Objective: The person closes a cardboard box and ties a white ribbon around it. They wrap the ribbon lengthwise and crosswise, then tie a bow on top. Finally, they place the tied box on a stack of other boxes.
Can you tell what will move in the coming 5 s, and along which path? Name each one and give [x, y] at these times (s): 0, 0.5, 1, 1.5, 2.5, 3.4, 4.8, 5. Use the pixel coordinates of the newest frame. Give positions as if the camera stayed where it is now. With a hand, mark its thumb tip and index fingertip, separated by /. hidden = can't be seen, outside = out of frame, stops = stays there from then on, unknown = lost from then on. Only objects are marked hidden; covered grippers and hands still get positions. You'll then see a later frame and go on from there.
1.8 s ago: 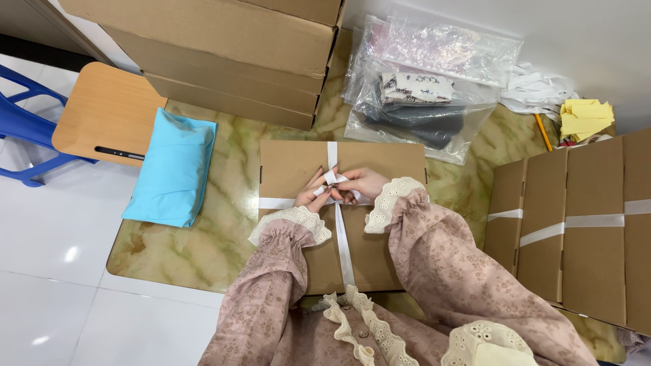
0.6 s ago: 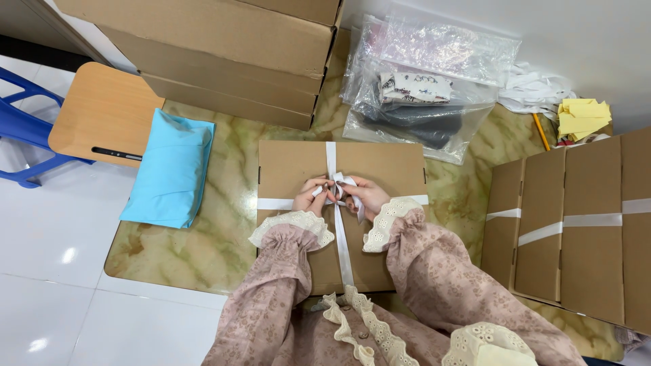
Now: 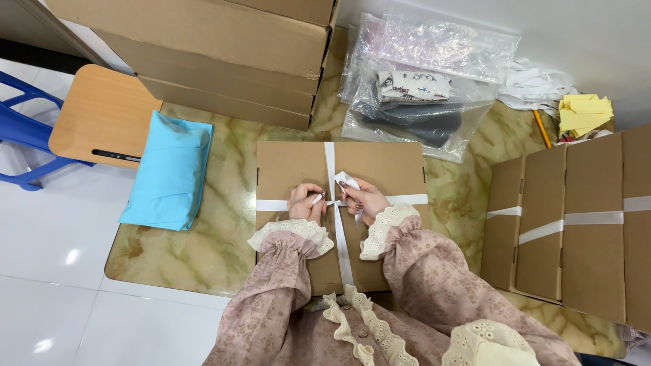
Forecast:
left hand: [322, 196]/[322, 214] [334, 190]/[344, 189] [331, 194]/[335, 186] [330, 191]/[326, 193] [337, 206]/[326, 200] [330, 202]/[334, 197] [330, 202]/[325, 207] [333, 201]/[326, 209]
right hand: [344, 188]/[341, 187] [339, 192]/[334, 194] [338, 200]/[335, 195] [338, 198]/[339, 185] [341, 191]/[338, 190] [339, 195]/[335, 196] [342, 183]/[345, 177] [344, 199]/[350, 193]

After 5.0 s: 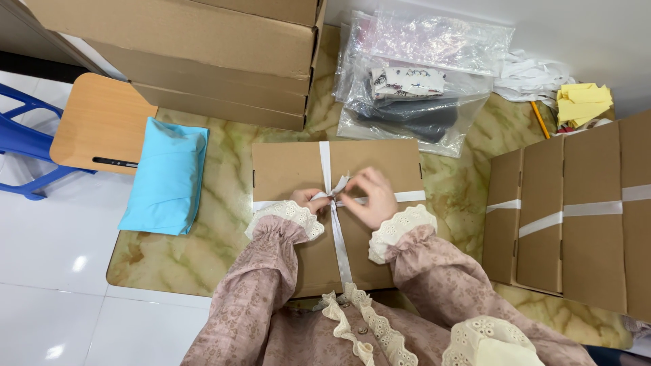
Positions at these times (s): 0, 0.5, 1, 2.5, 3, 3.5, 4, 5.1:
cardboard box with ribbon: [338, 216] [338, 216] [338, 216] [341, 218] [352, 226] [365, 274] [355, 341] outside
white ribbon: [332, 196] [331, 196] [330, 199] [334, 201] [337, 205] [352, 243] [349, 291] outside
left hand: [331, 200]/[324, 207] [331, 200]/[325, 211] [314, 193]/[317, 200] [271, 225]/[239, 211] [292, 247]/[260, 233] [298, 282]/[266, 260] [276, 323]/[261, 289] outside
right hand: [341, 197]/[347, 191] [332, 206]/[339, 205] [338, 205]/[344, 205] [404, 203]/[439, 181] [404, 240]/[424, 217] [421, 296]/[436, 265] outside/[455, 328] outside

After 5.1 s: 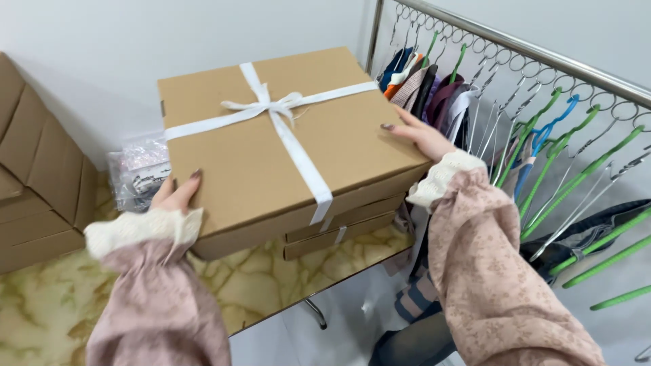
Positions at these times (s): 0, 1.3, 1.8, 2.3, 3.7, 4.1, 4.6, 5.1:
cardboard box with ribbon: [290, 142] [344, 135] [341, 119] [344, 109] stops
white ribbon: [269, 106] [329, 96] [326, 88] [323, 106] stops
left hand: [206, 169]/[189, 170] [296, 120]/[268, 106] [295, 130]/[273, 115] [282, 220]/[251, 197] outside outside outside outside
right hand: [372, 131]/[378, 105] [380, 103]/[388, 92] [382, 105]/[390, 93] [364, 181]/[390, 150] outside outside outside outside

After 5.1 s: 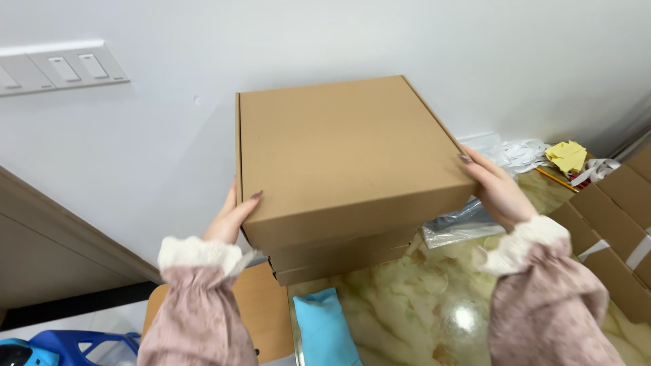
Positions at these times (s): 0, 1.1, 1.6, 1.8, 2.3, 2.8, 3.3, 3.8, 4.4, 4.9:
plain cardboard box: [346, 158] [367, 175] [524, 316] [559, 365] outside [481, 346] [467, 340] [496, 364] outside outside
left hand: [265, 192]/[244, 175] [259, 202]/[250, 178] outside outside outside outside outside outside outside outside
right hand: [463, 159]/[455, 143] [511, 165]/[499, 153] outside outside outside/[604, 337] [580, 329]/[564, 302] [594, 364]/[594, 354] outside outside outside

